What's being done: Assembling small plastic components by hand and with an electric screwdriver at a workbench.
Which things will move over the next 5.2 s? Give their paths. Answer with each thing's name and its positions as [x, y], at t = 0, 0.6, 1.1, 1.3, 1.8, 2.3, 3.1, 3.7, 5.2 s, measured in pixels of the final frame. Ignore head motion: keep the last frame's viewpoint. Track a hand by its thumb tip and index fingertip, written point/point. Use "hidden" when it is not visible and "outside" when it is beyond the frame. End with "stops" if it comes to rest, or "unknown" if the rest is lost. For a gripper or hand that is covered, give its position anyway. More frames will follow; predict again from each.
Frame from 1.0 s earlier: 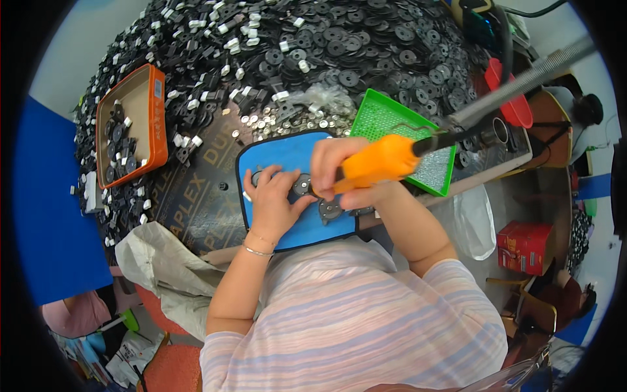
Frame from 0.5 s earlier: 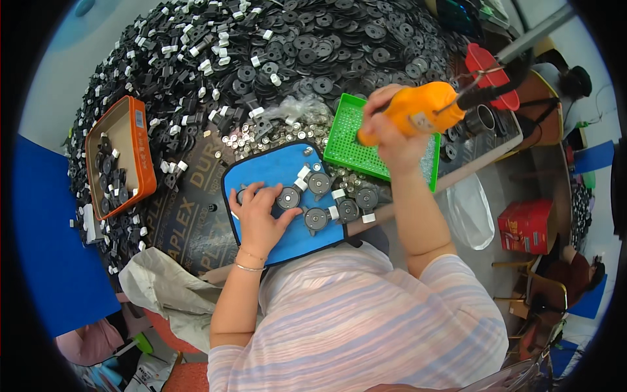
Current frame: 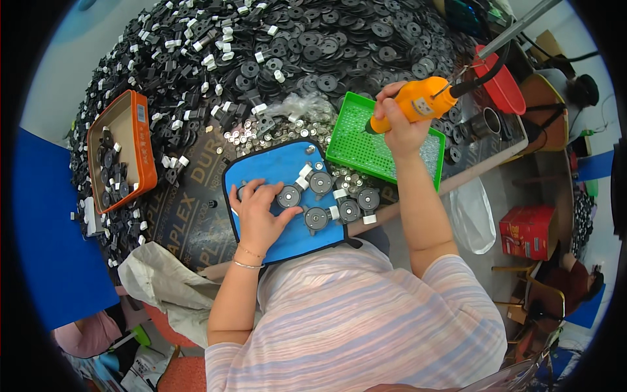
orange electric screwdriver: [413, 104] [419, 99] [299, 166] [264, 155] [248, 153] [268, 142] [280, 160] [281, 161] [256, 140]
left hand: [300, 212]/[281, 189] [295, 215]/[272, 181] [266, 205]/[245, 182] [268, 202]/[248, 182] [270, 200]/[251, 181] [264, 197]/[245, 181] [260, 197]/[254, 197] [256, 198]/[252, 198] [265, 198]/[243, 182]
right hand: [384, 100]/[390, 90] [388, 95]/[394, 84] [253, 198]/[252, 174] [226, 189]/[226, 167] [220, 185]/[219, 171] [233, 177]/[230, 156] [242, 197]/[237, 171] [242, 195]/[239, 171] [225, 173]/[223, 156]

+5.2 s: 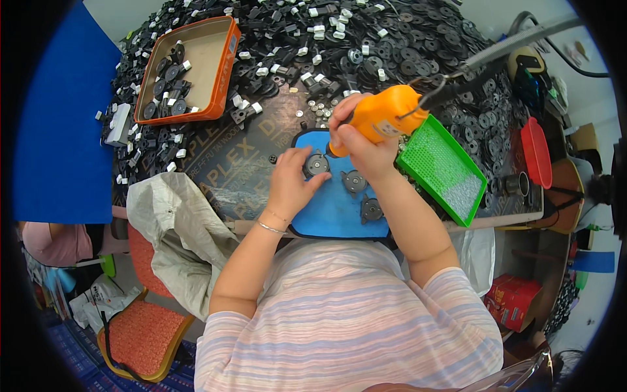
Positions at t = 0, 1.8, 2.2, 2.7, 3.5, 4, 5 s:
orange electric screwdriver: [380, 117] [482, 134] [496, 140] [417, 167] [394, 166] [477, 162] [499, 203]
black plastic disc assembly: [316, 165] [343, 182] [344, 181] [345, 182] [340, 186] [349, 182] [282, 107]
black plastic disc assembly: [355, 181] [355, 181] [355, 181] [355, 181] [355, 181] [355, 181] [293, 109]
black plastic disc assembly: [371, 209] [371, 209] [371, 209] [371, 209] [371, 209] [371, 209] [304, 124]
left hand: [325, 175]/[311, 151] [345, 195]/[342, 169] [348, 197]/[343, 170] [351, 195]/[350, 168] [352, 190]/[351, 173] [355, 200]/[349, 168] [281, 116]/[273, 111]
right hand: [336, 131]/[341, 115] [461, 120]/[469, 117] [476, 128]/[479, 121] [372, 180]/[374, 160] [348, 182]/[355, 169] [467, 190]/[446, 162] [495, 216]/[486, 195]

